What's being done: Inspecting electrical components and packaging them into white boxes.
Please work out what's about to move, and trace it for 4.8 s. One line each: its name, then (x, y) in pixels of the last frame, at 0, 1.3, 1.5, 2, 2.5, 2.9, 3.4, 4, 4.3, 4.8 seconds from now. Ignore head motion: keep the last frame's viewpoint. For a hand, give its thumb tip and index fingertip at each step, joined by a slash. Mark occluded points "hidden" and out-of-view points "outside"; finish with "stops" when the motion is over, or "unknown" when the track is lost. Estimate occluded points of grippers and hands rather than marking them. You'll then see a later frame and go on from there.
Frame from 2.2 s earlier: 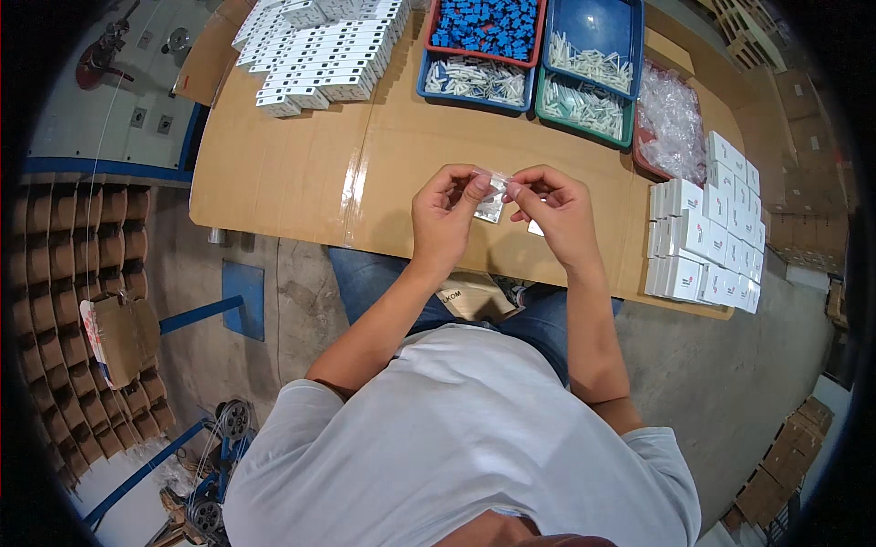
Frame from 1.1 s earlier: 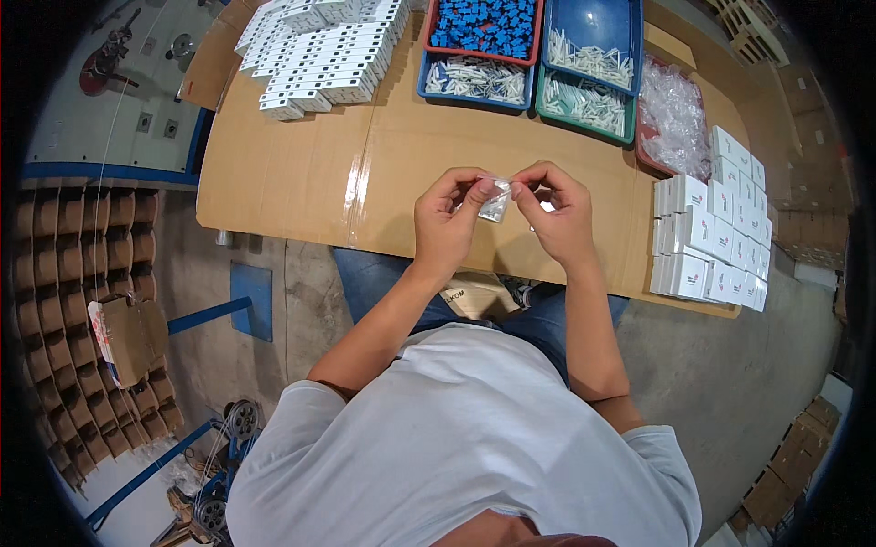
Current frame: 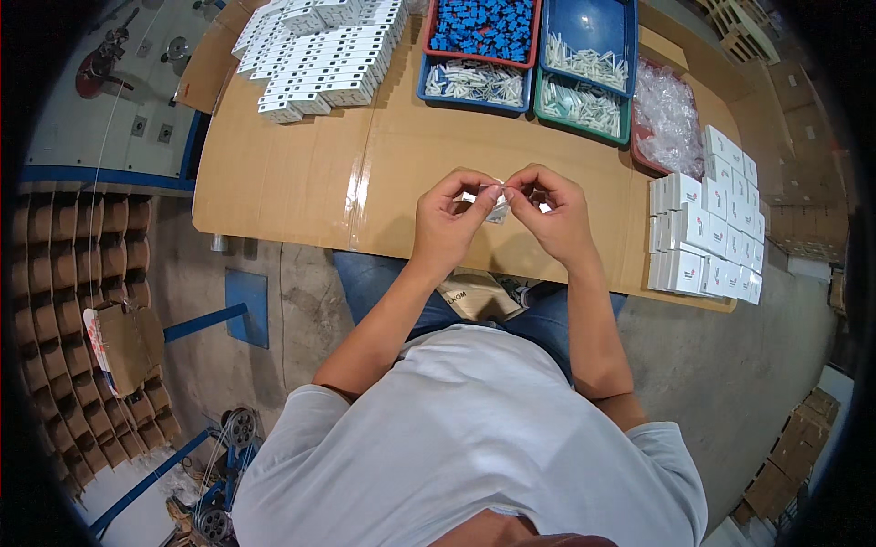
small clear plastic bag of parts: (497, 205) (474, 206) (477, 199) (493, 192) (484, 198) (478, 196) (466, 197) stops
left hand: (494, 193)/(495, 185) (476, 178)/(480, 183) (480, 169)/(484, 168) (487, 182)/(491, 167) (474, 195)/(479, 189) (470, 200)/(469, 188) (457, 201)/(456, 190) (449, 196)/(450, 187) (450, 200)/(453, 191) (461, 219)/(460, 201)
right hand: (508, 193)/(508, 189) (480, 193)/(482, 208) (489, 184)/(485, 198) (512, 183)/(503, 176) (495, 200)/(495, 193) (494, 199)/(495, 191) (480, 200)/(481, 194) (475, 206)/(477, 202) (473, 214)/(475, 206) (480, 209)/(482, 197)

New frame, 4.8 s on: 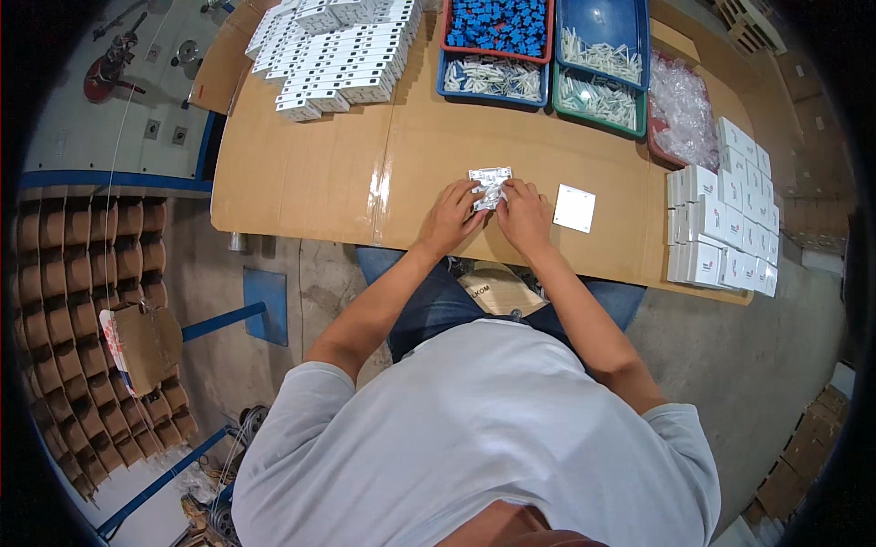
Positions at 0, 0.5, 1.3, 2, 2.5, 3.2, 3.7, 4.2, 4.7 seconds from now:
small blue connector: hidden hidden hidden hidden (534, 57) (560, 106) (559, 120) (489, 174) (483, 177)
left hand: (484, 212)/(484, 194) (486, 212)/(483, 195) (499, 216)/(468, 170) (495, 216)/(467, 175) (494, 214)/(468, 174) (491, 213)/(468, 173) stops
right hand: (503, 202)/(505, 190) (506, 206)/(506, 195) (544, 103)/(545, 93) (514, 49)/(524, 37) (544, 60)/(540, 50) (576, 114)/(551, 91) (580, 124)/(544, 111) (491, 184)/(491, 166) (487, 185)/(486, 167)

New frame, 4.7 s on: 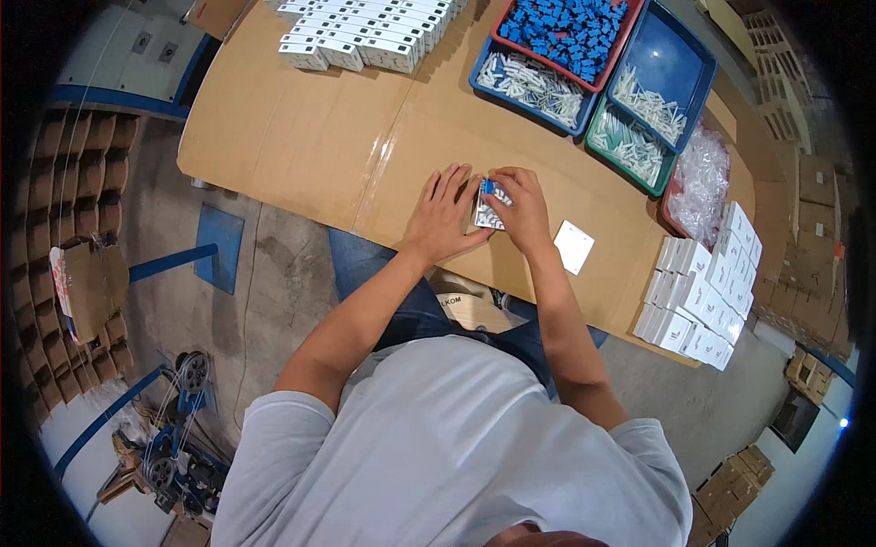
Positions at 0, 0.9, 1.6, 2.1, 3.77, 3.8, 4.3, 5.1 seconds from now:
small clear plastic bag of parts: (490, 211) (490, 211) (490, 211) (500, 203) (528, 241) (528, 240) (532, 248) hidden
white square box base: (493, 205) (493, 205) (493, 205) (499, 200) (527, 238) (528, 237) (531, 243) (503, 228)
white square lid with logo: (572, 246) (572, 246) (572, 247) (571, 240) (625, 255) (626, 258) (593, 282) (534, 261)
small blue connector: (487, 187) (485, 187) (485, 187) (485, 187) (523, 213) (523, 212) (532, 219) (514, 208)
left hand: (490, 229)/(478, 176) (489, 229)/(476, 176) (492, 224)/(481, 172) (486, 225)/(480, 173) (502, 197)/(549, 202) (501, 197)/(549, 201) (512, 201)/(560, 209) (498, 197)/(543, 206)
right hand: (489, 198)/(494, 179) (487, 205)/(496, 173) (578, 238)/(594, 226) (563, 248)/(585, 245) (650, 251)/(626, 208) (651, 254)/(625, 208) (554, 302)/(596, 214) (513, 284)/(538, 210)

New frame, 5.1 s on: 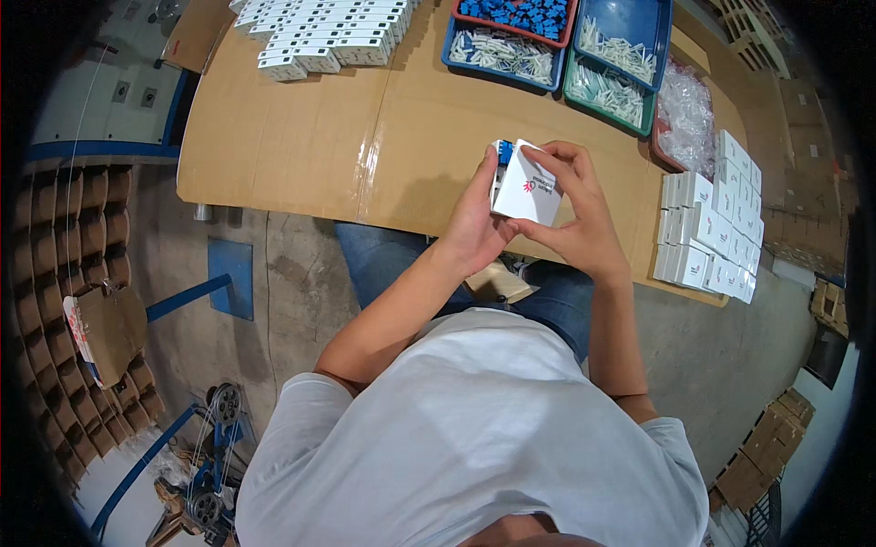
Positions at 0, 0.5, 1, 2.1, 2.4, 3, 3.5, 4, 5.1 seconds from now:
white square box base: (500, 178) (508, 174) (510, 169) (556, 161) (565, 175) (582, 194) (588, 198) (572, 202) (570, 169)
white square lid with logo: (530, 183) (528, 182) (532, 176) (551, 179) (560, 192) (578, 209) (585, 211) (570, 212) (563, 185)
small blue connector: (504, 152) hidden hidden (539, 143) (545, 161) (562, 190) hidden hidden hidden
left hand: (488, 150)/(533, 153) (493, 148)/(536, 156) (496, 141)/(541, 150) (549, 198)/(549, 165) (553, 206)/(551, 173) (560, 218)/(564, 186) (581, 229)/(585, 177) (556, 217)/(554, 187) (546, 190)/(539, 169)
right hand: (520, 228)/(527, 150) (521, 221)/(520, 155) (523, 224)/(524, 152) (553, 210)/(563, 179) (563, 220)/(567, 197) (589, 221)/(600, 187) (589, 222)/(600, 196) (570, 224)/(584, 195) (573, 199)/(572, 173)

